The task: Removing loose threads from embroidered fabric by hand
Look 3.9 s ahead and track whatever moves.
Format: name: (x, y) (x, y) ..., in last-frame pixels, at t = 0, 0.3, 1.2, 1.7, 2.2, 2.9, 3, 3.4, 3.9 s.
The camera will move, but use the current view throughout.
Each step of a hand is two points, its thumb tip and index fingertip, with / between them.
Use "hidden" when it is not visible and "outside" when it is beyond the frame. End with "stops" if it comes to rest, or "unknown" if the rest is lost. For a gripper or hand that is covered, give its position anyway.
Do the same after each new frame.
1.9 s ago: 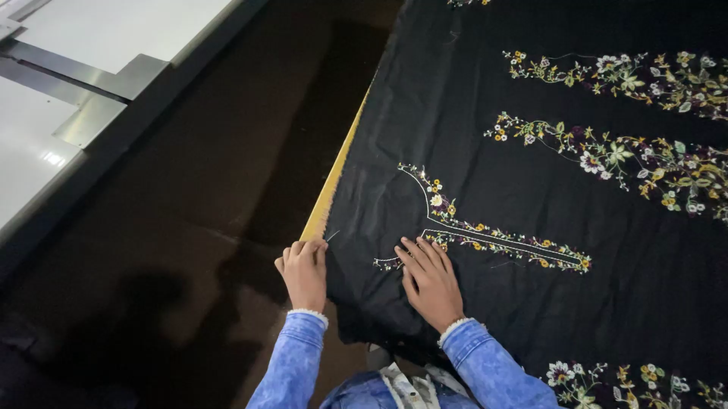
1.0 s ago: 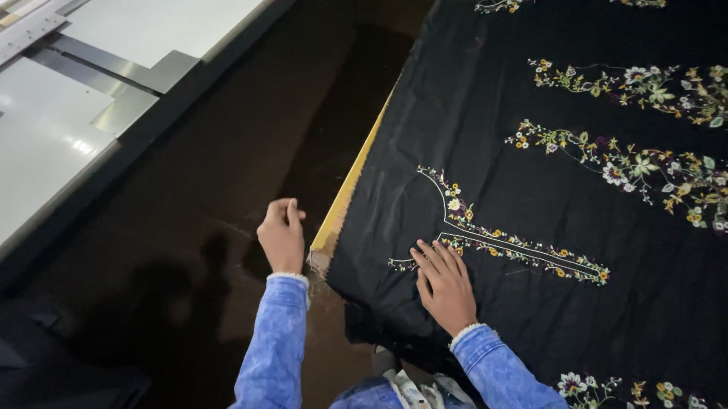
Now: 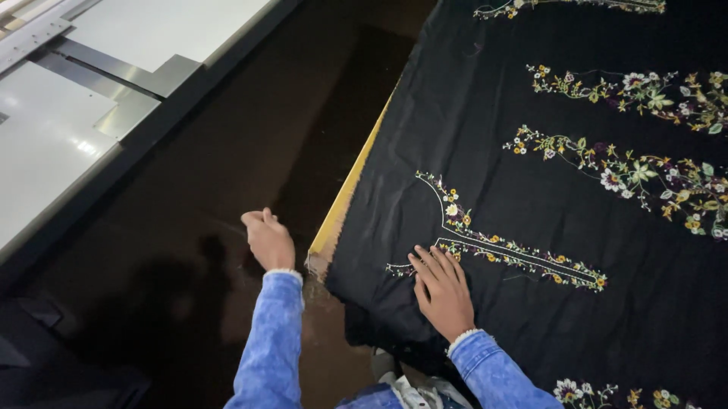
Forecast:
left hand: (266, 212)/(265, 219) (306, 261)/(304, 258) (420, 254)/(423, 227) (500, 277)/(499, 270) (522, 281)/(524, 279) (521, 277)/(522, 277) (521, 278)/(524, 275) (517, 275)/(515, 272) (468, 225)/(473, 224)
right hand: (418, 276)/(409, 256) (416, 275)/(407, 255) (474, 289)/(467, 269) (567, 316)/(569, 294) (596, 319)/(602, 296) (590, 321)/(596, 298) (591, 321)/(596, 298) (589, 321)/(597, 296) (584, 319)/(592, 296)

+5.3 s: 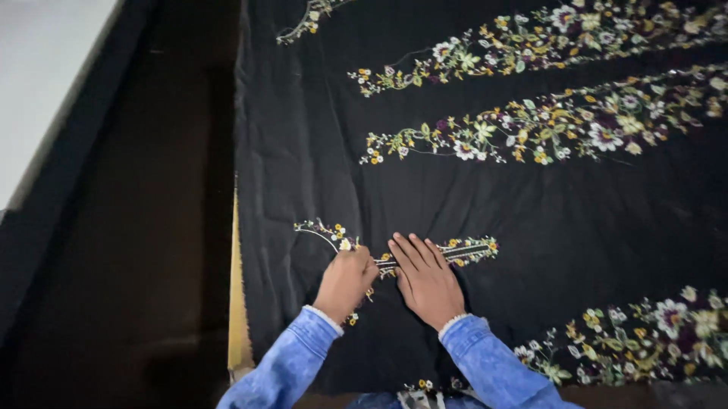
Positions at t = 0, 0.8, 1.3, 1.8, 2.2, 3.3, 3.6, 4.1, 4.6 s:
left hand: (374, 263)/(365, 268) (390, 254)/(383, 254) (378, 264)/(386, 252) (351, 254)/(354, 255) (361, 256)/(363, 255) (365, 263)/(360, 262) (364, 259)/(355, 255) (343, 234)/(334, 237) (339, 242)/(337, 251)
right hand: (397, 269)/(389, 242) (405, 266)/(397, 239) (404, 267)/(399, 240) (404, 267)/(399, 239) (403, 265)/(398, 237) (405, 268)/(401, 240) (378, 252)/(379, 223) (394, 266)/(394, 237) (427, 256)/(429, 236)

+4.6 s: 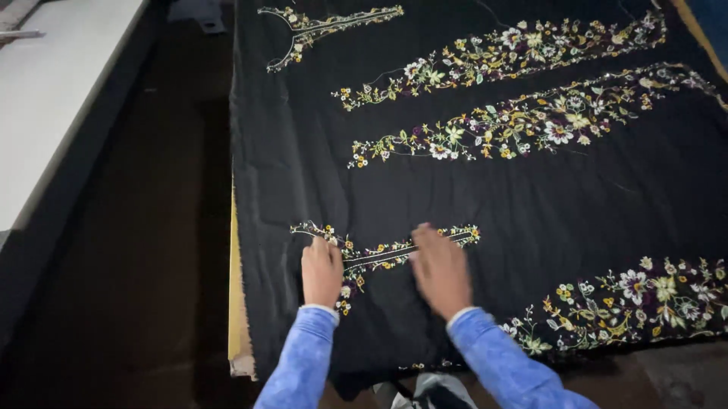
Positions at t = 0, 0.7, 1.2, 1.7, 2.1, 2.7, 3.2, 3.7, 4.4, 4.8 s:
left hand: (330, 247)/(329, 255) (340, 228)/(334, 232) (346, 235)/(343, 245) (337, 236)/(339, 245) (328, 235)/(331, 237) (352, 240)/(350, 236) (346, 206)/(342, 202) (355, 249)/(348, 243) (298, 230)/(307, 232) (269, 248)/(261, 248)
right hand: (412, 252)/(412, 233) (529, 230)/(542, 246) (485, 214)/(484, 205) (363, 208)/(362, 182) (370, 213)/(369, 188) (374, 220)/(374, 194) (371, 195)/(374, 171) (369, 239)/(376, 210) stops

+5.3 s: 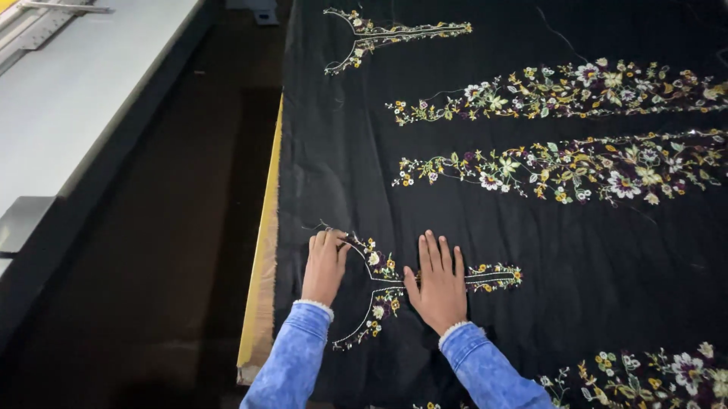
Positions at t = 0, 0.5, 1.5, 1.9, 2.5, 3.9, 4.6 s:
pale green thread clump: (324, 226) (342, 224) (341, 233) (334, 231) (336, 229) (307, 228) (308, 235)
left hand: (350, 246)/(343, 243) (357, 242)/(357, 240) (349, 234)/(347, 230) (338, 238)/(341, 242) (341, 238)/(342, 241) (319, 242)/(317, 239) (303, 241)/(300, 238)

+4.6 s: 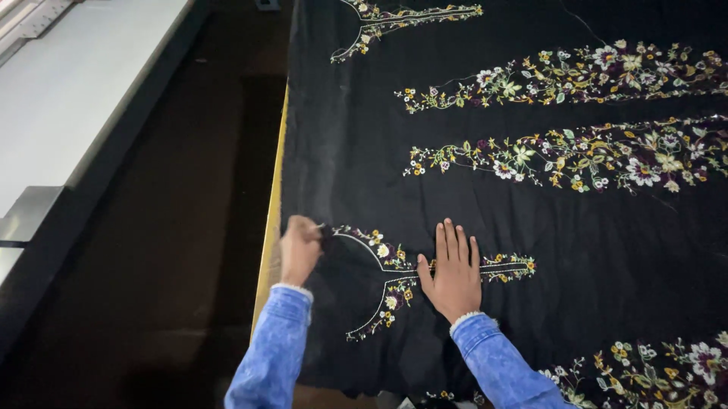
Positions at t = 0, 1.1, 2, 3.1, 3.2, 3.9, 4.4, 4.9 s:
pale green thread clump: (318, 227) (200, 295) hidden hidden hidden hidden hidden hidden
left hand: (313, 233)/(311, 230) (154, 298)/(167, 287) (377, 242)/(380, 237) (382, 256)/(379, 254) (388, 266)/(384, 264) (379, 247)/(363, 235) (375, 235)/(376, 240) (371, 249)/(371, 249)
right hand: (421, 257)/(440, 226) (418, 258)/(435, 229) (423, 259)/(440, 228) (378, 225)/(390, 194) stops

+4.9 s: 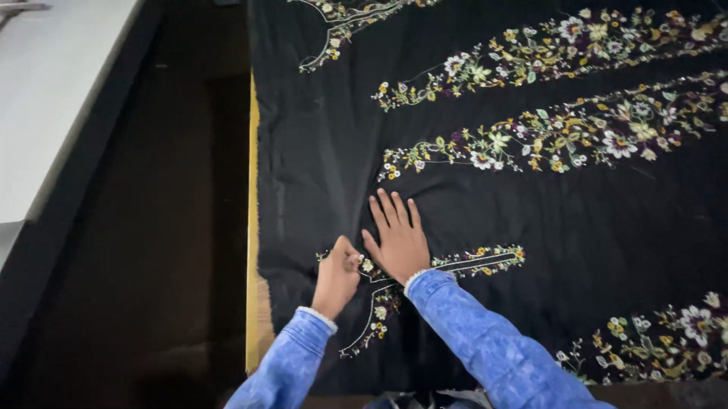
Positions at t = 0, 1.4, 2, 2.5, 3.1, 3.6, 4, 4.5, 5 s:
left hand: (355, 257)/(355, 256) (338, 241)/(340, 237) (354, 250)/(353, 246) (348, 249)/(349, 247) (348, 250)/(350, 249) (341, 249)/(345, 248) stops
right hand: (363, 232)/(371, 197) (353, 250)/(349, 244) (356, 242)/(354, 241) (355, 242)/(352, 234) (356, 239)/(355, 239) (362, 233)/(358, 233) (351, 245)/(350, 243) (359, 236)/(359, 235) (366, 236)/(364, 237)

